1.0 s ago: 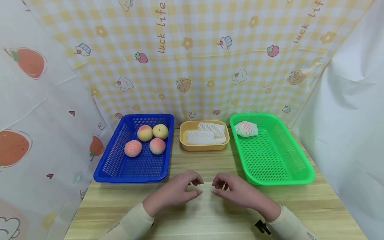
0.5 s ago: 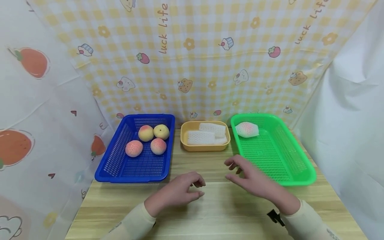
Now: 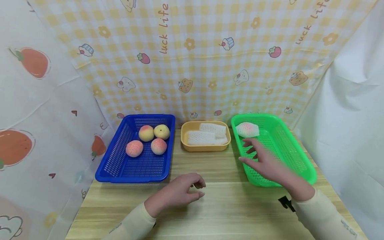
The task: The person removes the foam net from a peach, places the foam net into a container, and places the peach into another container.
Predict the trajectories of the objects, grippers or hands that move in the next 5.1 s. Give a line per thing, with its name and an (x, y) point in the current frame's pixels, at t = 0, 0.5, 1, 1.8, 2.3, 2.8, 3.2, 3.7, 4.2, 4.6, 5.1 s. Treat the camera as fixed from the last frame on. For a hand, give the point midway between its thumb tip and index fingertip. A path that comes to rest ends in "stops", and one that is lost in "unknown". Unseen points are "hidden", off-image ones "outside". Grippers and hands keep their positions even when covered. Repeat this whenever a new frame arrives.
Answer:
right hand: (240, 150) (248, 138) (252, 134) (248, 129) (245, 128) (244, 129) (243, 130) (243, 131) (243, 131) (246, 130) (246, 129)

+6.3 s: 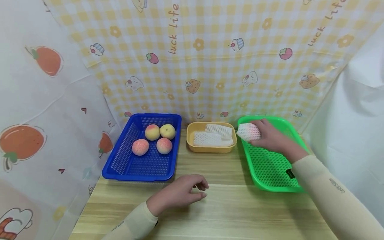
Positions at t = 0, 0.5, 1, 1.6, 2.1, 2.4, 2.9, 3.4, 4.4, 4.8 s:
pink peach: (251, 133) (240, 143) (229, 157) (222, 163) (217, 170) (215, 177) (213, 183) stops
white foam net: (249, 133) (238, 143) (227, 157) (220, 163) (215, 170) (213, 177) (212, 183) stops
right hand: (248, 133) (236, 144) (225, 159) (218, 165) (213, 173) (211, 178) (210, 185) stops

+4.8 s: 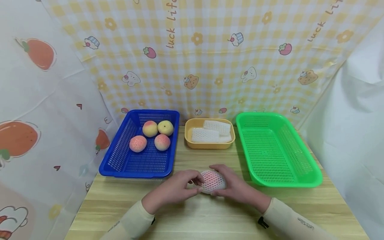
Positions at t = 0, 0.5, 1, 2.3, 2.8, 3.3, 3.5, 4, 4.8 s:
pink peach: (210, 182) (210, 182) (210, 180) (217, 167) (216, 167) (214, 168) (214, 168) (211, 172) (210, 172)
white foam net: (212, 182) (211, 182) (210, 180) (214, 167) (213, 167) (212, 168) (212, 169) (209, 172) (208, 172)
left hand: (201, 189) (201, 188) (201, 185) (195, 168) (198, 169) (201, 170) (202, 170) (204, 172) (206, 173)
right hand: (209, 180) (206, 181) (206, 180) (215, 168) (213, 168) (212, 170) (211, 170) (208, 173) (206, 174)

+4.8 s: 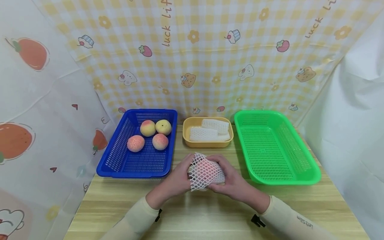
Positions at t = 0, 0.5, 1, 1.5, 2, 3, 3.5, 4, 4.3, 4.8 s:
pink peach: (208, 171) (207, 171) (204, 171) (201, 171) (197, 171) (195, 170) stops
white foam net: (206, 171) (206, 171) (205, 172) (204, 172) (205, 172) (208, 172) (209, 171) (211, 166) (214, 162) (221, 135)
left hand: (204, 172) (205, 171) (203, 171) (202, 172) (201, 172) (198, 171) (195, 170) stops
right hand: (204, 174) (204, 174) (204, 174) (204, 174) (205, 174) (210, 177) (214, 174) (216, 169) (220, 160) (226, 136)

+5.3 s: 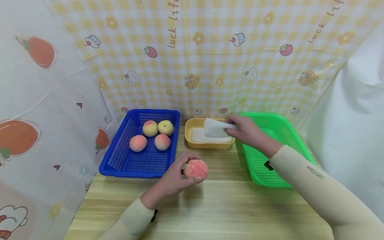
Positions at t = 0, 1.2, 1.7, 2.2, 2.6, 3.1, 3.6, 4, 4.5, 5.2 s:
white foam net: (218, 129) (201, 119) (199, 123) (199, 129) (199, 130) (200, 130) (202, 128) (205, 127) stops
right hand: (223, 129) (205, 119) (202, 125) (201, 135) (202, 137) (201, 136) (202, 130) (206, 132) (214, 145) (224, 160)

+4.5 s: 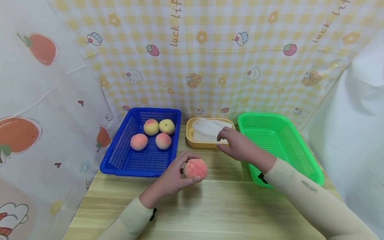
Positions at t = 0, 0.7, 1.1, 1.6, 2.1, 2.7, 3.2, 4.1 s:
pink peach: (195, 169) (196, 169) (196, 169) (195, 170) (187, 165) (165, 148) (153, 140) (151, 144)
left hand: (199, 168) (198, 168) (199, 168) (199, 170) (190, 165) (168, 148) (156, 141) (154, 147)
right hand: (215, 145) (226, 161) (226, 163) (223, 170) (222, 171) (222, 171) (221, 175) (220, 178)

